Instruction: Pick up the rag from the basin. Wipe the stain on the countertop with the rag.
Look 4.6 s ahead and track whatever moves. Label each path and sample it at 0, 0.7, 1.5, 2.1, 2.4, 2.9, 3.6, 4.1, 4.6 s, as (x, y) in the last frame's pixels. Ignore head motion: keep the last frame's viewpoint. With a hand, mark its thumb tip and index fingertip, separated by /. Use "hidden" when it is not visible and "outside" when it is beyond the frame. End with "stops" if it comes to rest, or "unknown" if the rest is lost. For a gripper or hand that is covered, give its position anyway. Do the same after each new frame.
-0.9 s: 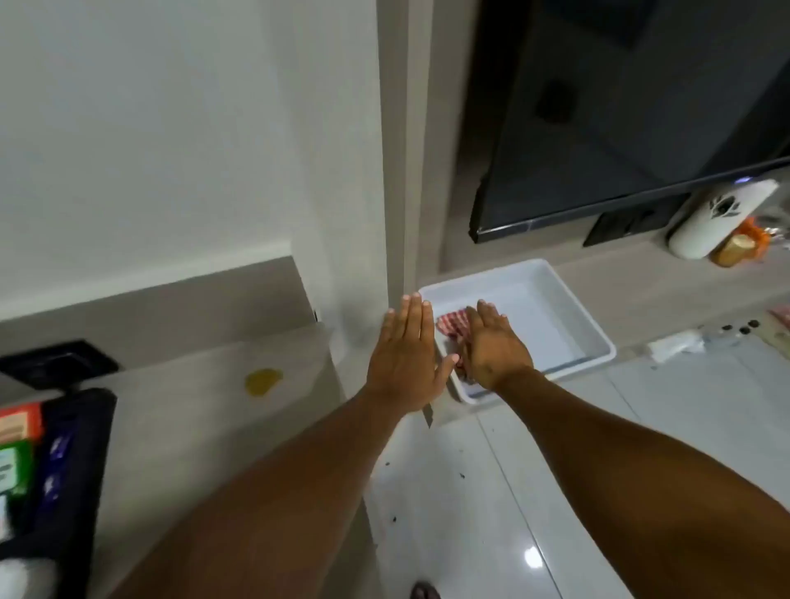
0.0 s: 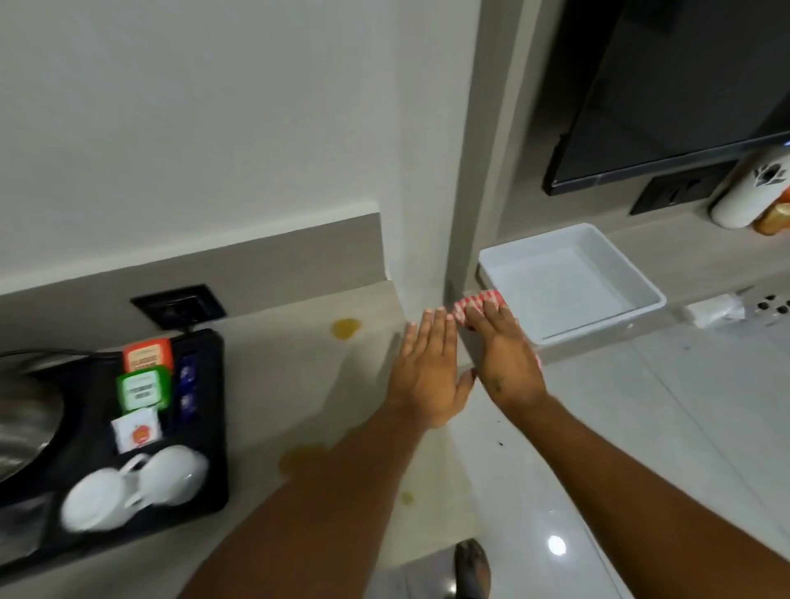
red and white checked rag: (489, 319) (373, 472) (347, 332) (338, 336) (273, 353) (285, 359) (287, 423) (354, 389) (414, 444)
left hand: (469, 368)/(446, 321) (287, 558)/(247, 493) (293, 556)/(255, 490) (295, 551)/(256, 484) (293, 556)/(254, 488) (291, 555)/(251, 487) (288, 557)/(241, 496) (287, 557)/(242, 500) (268, 558)/(245, 501)
right hand: (476, 341)/(468, 301) (362, 487)/(369, 447) (345, 350)/(332, 332) (341, 352)/(331, 328) (277, 369)/(250, 360) (287, 375)/(262, 360) (294, 443)/(260, 423) (345, 403)/(332, 383) (408, 460)/(399, 426)

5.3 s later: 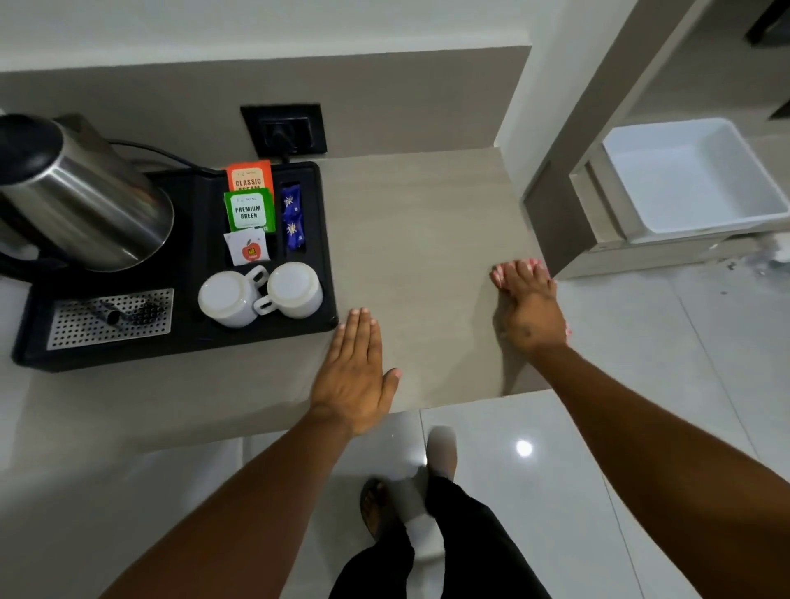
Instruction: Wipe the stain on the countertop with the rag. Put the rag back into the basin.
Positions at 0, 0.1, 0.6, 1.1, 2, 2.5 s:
red and white checked rag: (523, 285) (498, 271) (489, 185) (462, 316) (538, 315) (673, 165)
left hand: (395, 364)/(369, 317) (402, 355)/(375, 308) (410, 334)/(385, 289) (409, 333)/(384, 289) (422, 329)/(391, 286) (627, 206)/(606, 159)
right hand: (516, 312)/(506, 265) (485, 291)/(474, 252) (481, 196)/(466, 186) (465, 348)/(437, 314) (518, 329)/(509, 300) (671, 186)/(658, 152)

